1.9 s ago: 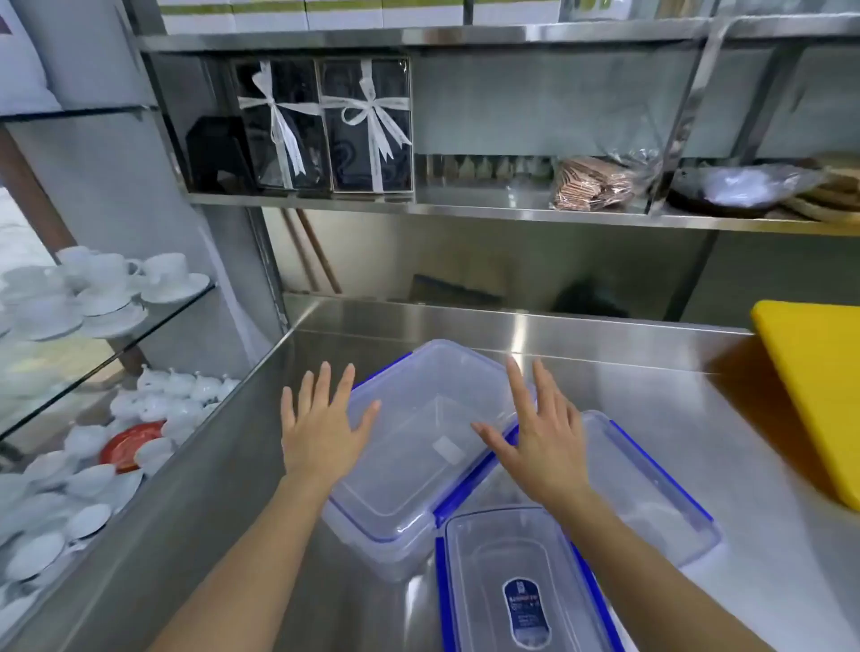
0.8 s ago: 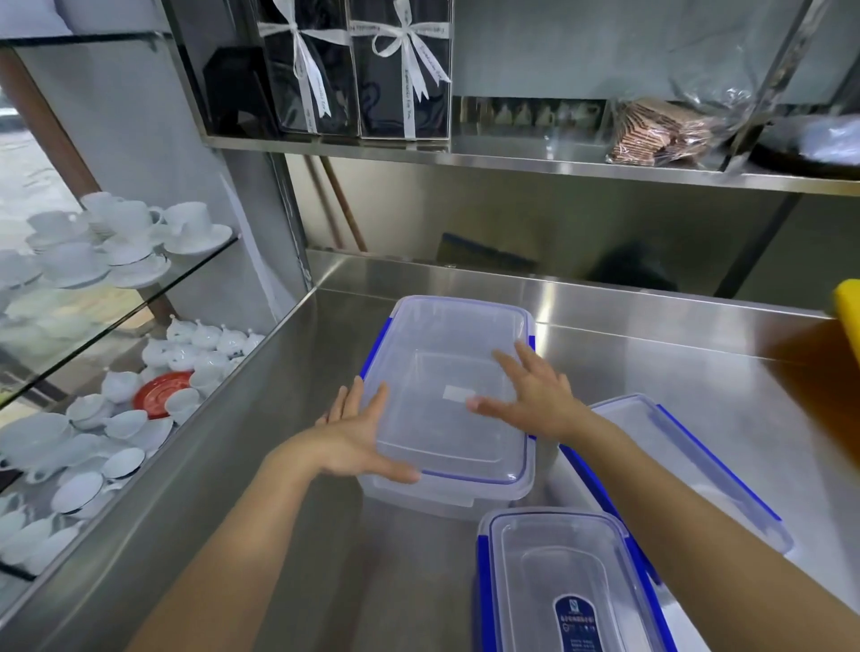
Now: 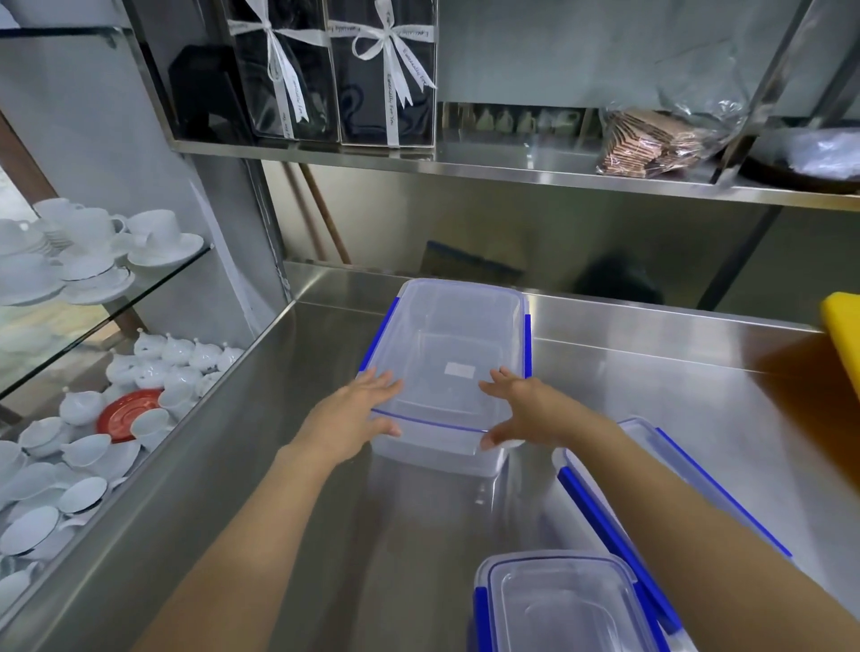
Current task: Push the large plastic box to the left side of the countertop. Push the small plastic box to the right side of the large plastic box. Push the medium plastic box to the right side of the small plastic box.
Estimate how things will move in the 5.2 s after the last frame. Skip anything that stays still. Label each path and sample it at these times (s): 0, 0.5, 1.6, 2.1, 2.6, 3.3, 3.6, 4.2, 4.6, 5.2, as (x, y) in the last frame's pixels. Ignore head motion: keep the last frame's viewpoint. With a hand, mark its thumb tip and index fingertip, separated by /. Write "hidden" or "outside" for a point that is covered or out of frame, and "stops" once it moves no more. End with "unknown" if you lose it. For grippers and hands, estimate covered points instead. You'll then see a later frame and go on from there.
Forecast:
small clear plastic box with blue clips: (679, 497) (679, 497) (655, 503) (655, 487) (641, 434) (607, 366) stops
medium clear plastic box with blue label: (567, 614) (567, 614) (567, 614) (567, 614) (567, 614) (567, 614) (567, 614) outside (647, 575) (750, 554)
left hand: (401, 425)/(401, 373) (402, 417)/(395, 369) (704, 583)/(592, 467) (665, 574)/(604, 448) (624, 511)/(609, 489) (606, 466)/(586, 387) (603, 468)/(574, 420) outside/(490, 617) (640, 611)/(586, 515) outside/(675, 497)
right hand: (477, 442)/(476, 375) (481, 433)/(487, 380) (670, 523)/(697, 488) (699, 594)/(700, 486) (675, 509)/(686, 459) (625, 430)/(659, 381) (624, 440)/(652, 404) (602, 645)/(584, 598) (688, 509)/(709, 506) outside/(790, 531)

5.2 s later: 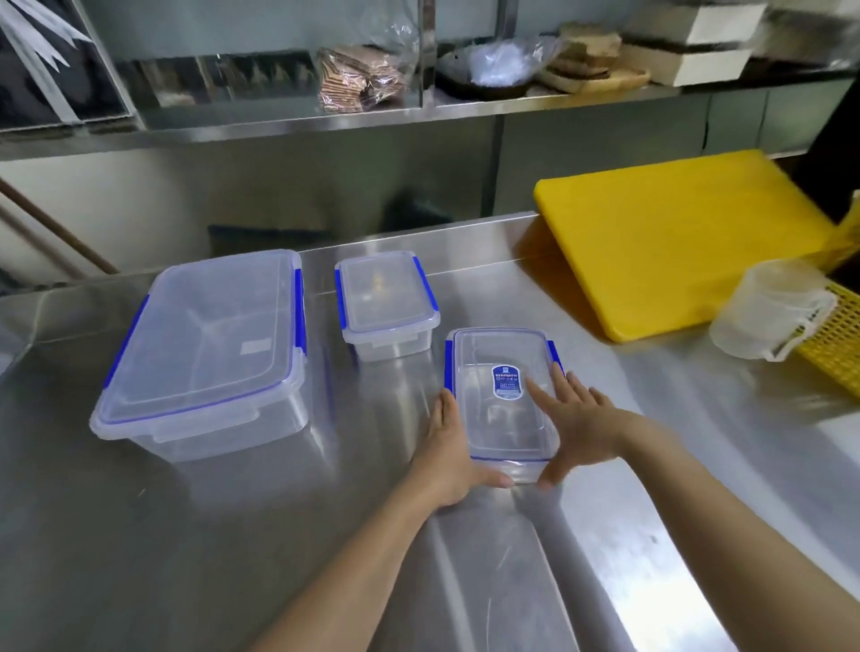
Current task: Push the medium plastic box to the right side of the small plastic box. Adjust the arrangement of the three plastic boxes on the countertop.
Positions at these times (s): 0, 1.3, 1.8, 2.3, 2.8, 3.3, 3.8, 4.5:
large clear plastic box with blue clips: (208, 348) (208, 348) (208, 348) (211, 357) (190, 365) (171, 369) (130, 390) (130, 390)
small clear plastic box with blue clips: (386, 301) (386, 301) (386, 301) (386, 301) (386, 301) (386, 301) (381, 298) (348, 301)
medium clear plastic box with blue label: (505, 399) (506, 278) stops
left hand: (512, 479)/(444, 381) (519, 333)/(494, 286) (384, 293)/(350, 278) (157, 389)/(112, 377) (114, 409)/(74, 391) (68, 409)/(20, 392) (354, 321)/(326, 296) (353, 346)/(321, 316)
right hand: (528, 485)/(521, 371) (537, 307)/(533, 278) (450, 297)/(458, 259) (233, 366)/(269, 333) (176, 380)/(227, 336) (136, 381)/(191, 342) (397, 308)/(429, 285) (364, 321)/(396, 300)

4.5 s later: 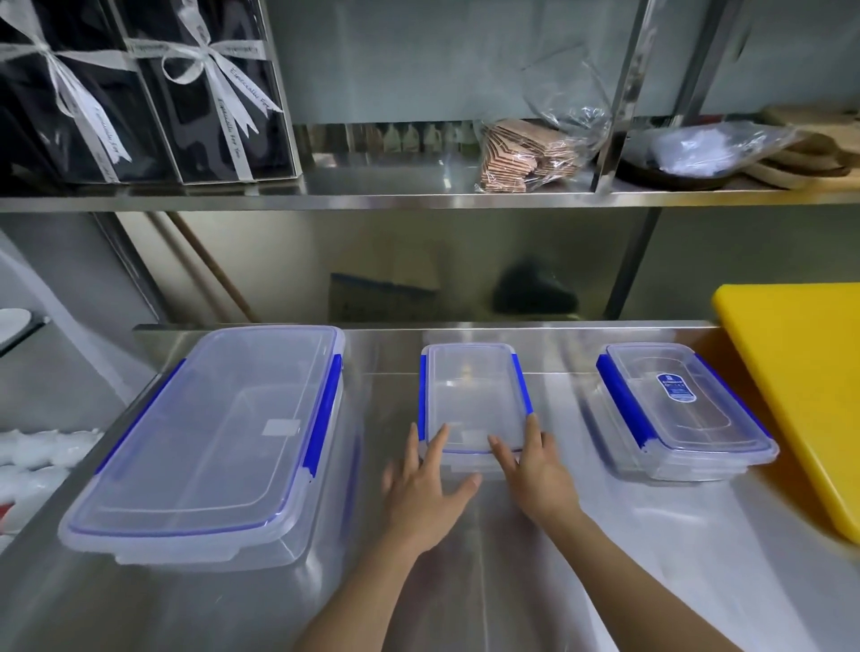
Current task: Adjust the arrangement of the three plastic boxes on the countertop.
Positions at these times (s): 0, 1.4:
small clear plastic box with blue clips: (473, 402) (497, 407)
left hand: (478, 470)/(443, 418) (726, 476)/(651, 421)
right hand: (492, 436)/(530, 411) (702, 443)/(736, 419)

